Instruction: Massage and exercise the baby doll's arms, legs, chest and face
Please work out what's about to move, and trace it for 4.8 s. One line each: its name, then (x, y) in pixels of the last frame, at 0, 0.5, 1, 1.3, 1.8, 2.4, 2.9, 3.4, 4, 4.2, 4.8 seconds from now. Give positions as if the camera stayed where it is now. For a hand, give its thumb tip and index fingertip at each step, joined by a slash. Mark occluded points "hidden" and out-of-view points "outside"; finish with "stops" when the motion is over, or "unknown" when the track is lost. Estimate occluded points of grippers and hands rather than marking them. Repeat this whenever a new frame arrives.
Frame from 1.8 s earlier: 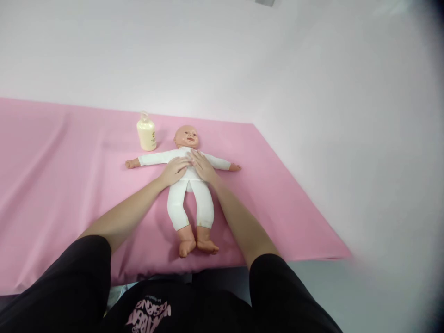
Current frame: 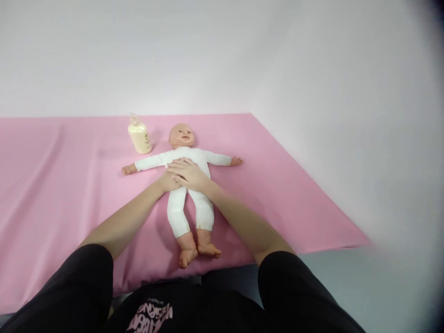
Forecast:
right hand: (172, 176)/(165, 171) (189, 161)/(192, 151) unknown

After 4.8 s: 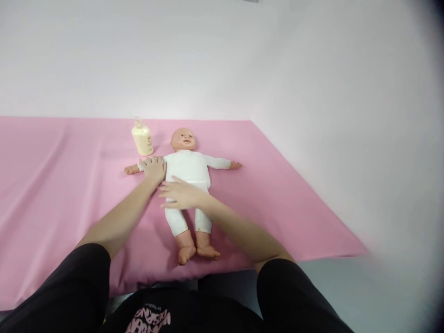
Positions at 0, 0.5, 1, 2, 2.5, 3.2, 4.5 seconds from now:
left hand: (164, 163)/(160, 159) (165, 160)/(164, 158) (200, 184)/(206, 177) (196, 177)/(201, 175) (175, 163)/(176, 154) (176, 164)/(177, 155) (166, 161)/(163, 156)
right hand: (162, 207)/(158, 197) (205, 160)/(205, 155) (206, 161)/(205, 155) (206, 161)/(205, 155) (194, 162)/(196, 155) (164, 207)/(157, 201) (206, 159)/(204, 155)

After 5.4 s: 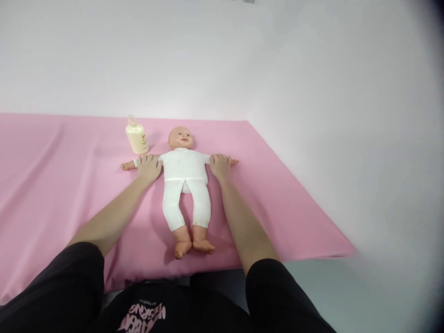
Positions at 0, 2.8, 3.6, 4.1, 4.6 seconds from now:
left hand: (159, 161)/(159, 157) (155, 151)/(145, 141) (163, 157)/(161, 144) (147, 151)/(139, 142) (145, 149)/(134, 143)
right hand: (213, 157)/(210, 159) (212, 153)/(227, 142) (205, 159)/(207, 147) unknown

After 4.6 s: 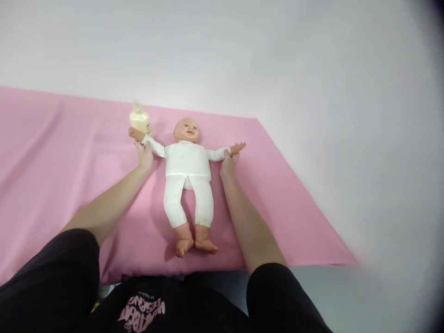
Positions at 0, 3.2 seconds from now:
left hand: (147, 139)/(137, 131) (169, 147)/(170, 138)

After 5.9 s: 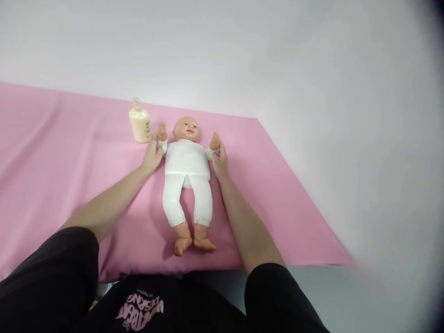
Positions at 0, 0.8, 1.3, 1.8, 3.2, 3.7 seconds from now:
left hand: (165, 144)/(162, 133) (165, 147)/(165, 137) (149, 140)/(144, 132) unknown
right hand: (211, 150)/(215, 136) (210, 151)/(212, 139) (227, 151)/(227, 140) (222, 151)/(237, 138) (225, 151)/(239, 143) (228, 146)/(237, 134)

